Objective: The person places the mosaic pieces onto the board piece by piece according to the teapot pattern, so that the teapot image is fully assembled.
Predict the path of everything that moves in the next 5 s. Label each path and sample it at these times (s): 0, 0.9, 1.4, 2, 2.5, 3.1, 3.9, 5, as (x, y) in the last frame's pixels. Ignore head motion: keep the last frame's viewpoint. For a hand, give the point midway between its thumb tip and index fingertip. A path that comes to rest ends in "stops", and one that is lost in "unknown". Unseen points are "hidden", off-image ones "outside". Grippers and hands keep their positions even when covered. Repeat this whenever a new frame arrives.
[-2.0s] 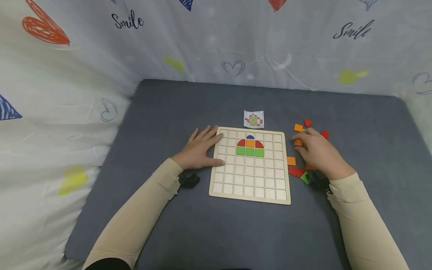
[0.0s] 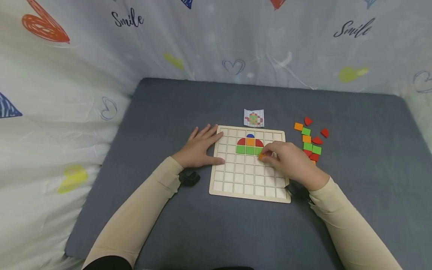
green square tile: hidden hidden hidden hidden (307, 146) (301, 146) (266, 145) (249, 159)
right hand: (259, 159) (257, 160) (270, 154) (300, 144) (304, 146) (300, 148) (265, 146) (247, 160)

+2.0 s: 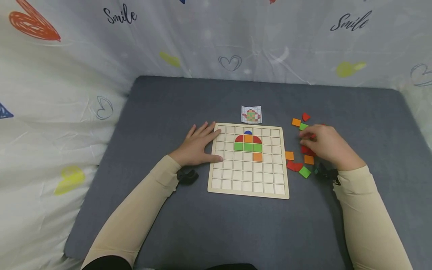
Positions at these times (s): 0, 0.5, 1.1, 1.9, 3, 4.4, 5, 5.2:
green square tile: hidden (305, 142) (299, 143) (264, 142) (247, 156) stops
right hand: (298, 141) (302, 142) (298, 144) (262, 143) (245, 158) (280, 140) (300, 134) (300, 134)

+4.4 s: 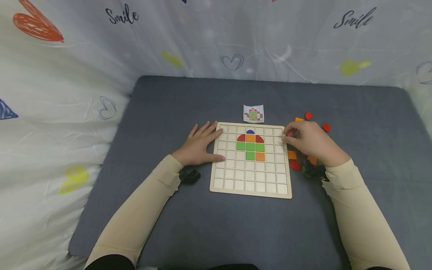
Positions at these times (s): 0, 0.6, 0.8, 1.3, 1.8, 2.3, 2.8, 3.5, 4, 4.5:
orange square tile: hidden (306, 132) (305, 132) (304, 132) (303, 131) (290, 133) (266, 143) (241, 152) (240, 155) (240, 155)
right hand: (282, 139) (303, 134) (302, 133) (304, 133) (302, 133) (288, 135) (265, 144) (240, 152) (237, 155) (238, 155)

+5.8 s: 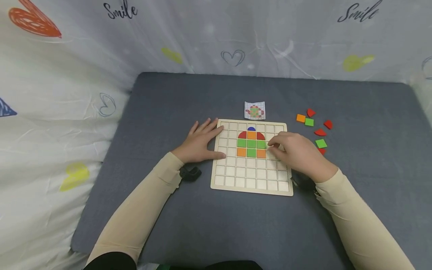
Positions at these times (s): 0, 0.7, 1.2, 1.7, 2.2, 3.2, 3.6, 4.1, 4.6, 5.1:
green square tile: (321, 143) (321, 143) (320, 142) (317, 142) (303, 141) (262, 163) stops
right hand: (268, 150) (303, 144) (318, 142) (317, 142) (305, 142) (264, 164) (262, 165) (263, 165) (283, 156) (309, 158)

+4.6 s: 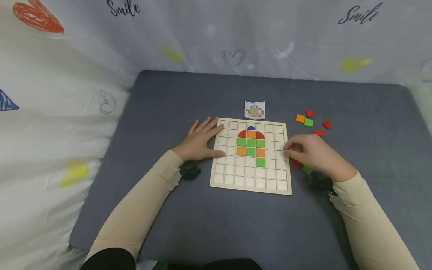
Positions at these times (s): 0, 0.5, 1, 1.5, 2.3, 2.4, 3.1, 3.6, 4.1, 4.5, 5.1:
orange square tile: (312, 157) (311, 157) (312, 157) (307, 154) (259, 155) (256, 156) (250, 162) stops
right hand: (283, 155) (308, 157) (311, 160) (303, 156) (258, 159) (254, 160) (249, 162) (263, 155) (283, 159) (298, 164) (306, 170)

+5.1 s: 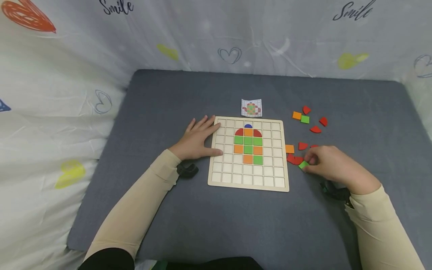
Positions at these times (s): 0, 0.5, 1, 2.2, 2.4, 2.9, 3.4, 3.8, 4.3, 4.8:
green square tile: (304, 165) (296, 163) (265, 155) (237, 159) stops
right hand: (303, 167) (296, 165) (265, 158) (235, 160) (235, 160) (251, 148) (274, 146) (286, 150) stops

